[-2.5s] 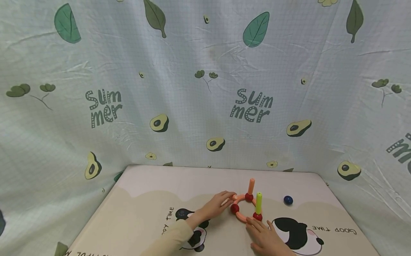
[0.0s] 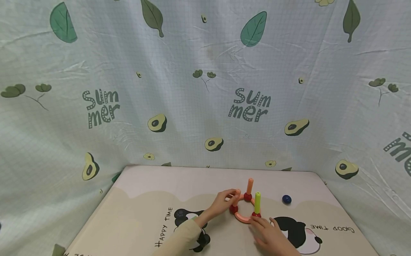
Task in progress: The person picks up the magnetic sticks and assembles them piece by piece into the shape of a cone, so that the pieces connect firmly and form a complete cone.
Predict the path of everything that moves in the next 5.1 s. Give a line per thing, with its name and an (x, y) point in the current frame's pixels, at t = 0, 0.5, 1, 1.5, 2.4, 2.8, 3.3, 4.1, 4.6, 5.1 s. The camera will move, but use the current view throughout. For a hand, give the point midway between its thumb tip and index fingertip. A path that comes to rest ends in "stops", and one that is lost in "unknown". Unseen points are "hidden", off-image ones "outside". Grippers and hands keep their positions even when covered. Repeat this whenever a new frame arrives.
blue magnetic ball: (286, 199) (286, 199) (286, 199) (285, 199) (286, 200) (285, 201) (284, 200) (273, 188) (265, 183) (257, 176)
right hand: (247, 230) (256, 219) (269, 207) (280, 199) (283, 201) (282, 202) (281, 201) (270, 188) (261, 183) (254, 177)

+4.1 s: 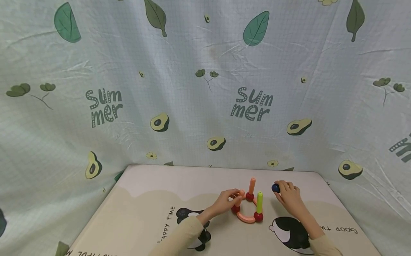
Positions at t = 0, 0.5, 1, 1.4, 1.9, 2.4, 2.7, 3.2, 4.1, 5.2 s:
blue magnetic ball: (275, 188) (268, 182) (259, 176) (255, 174) (254, 176) (254, 176) (255, 177) (255, 179) (252, 183) (250, 186)
right hand: (272, 188) (263, 183) (256, 177) (251, 176) (250, 176) (253, 172) (254, 173) (253, 176) (251, 180) (253, 183)

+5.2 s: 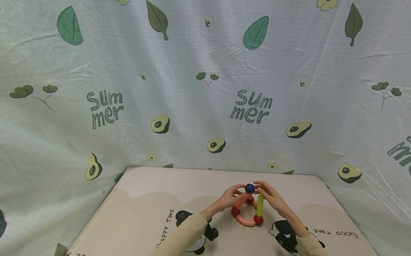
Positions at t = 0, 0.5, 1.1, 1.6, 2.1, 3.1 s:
right hand: (253, 185) (259, 190) (259, 197) (258, 200) (254, 201) (252, 200)

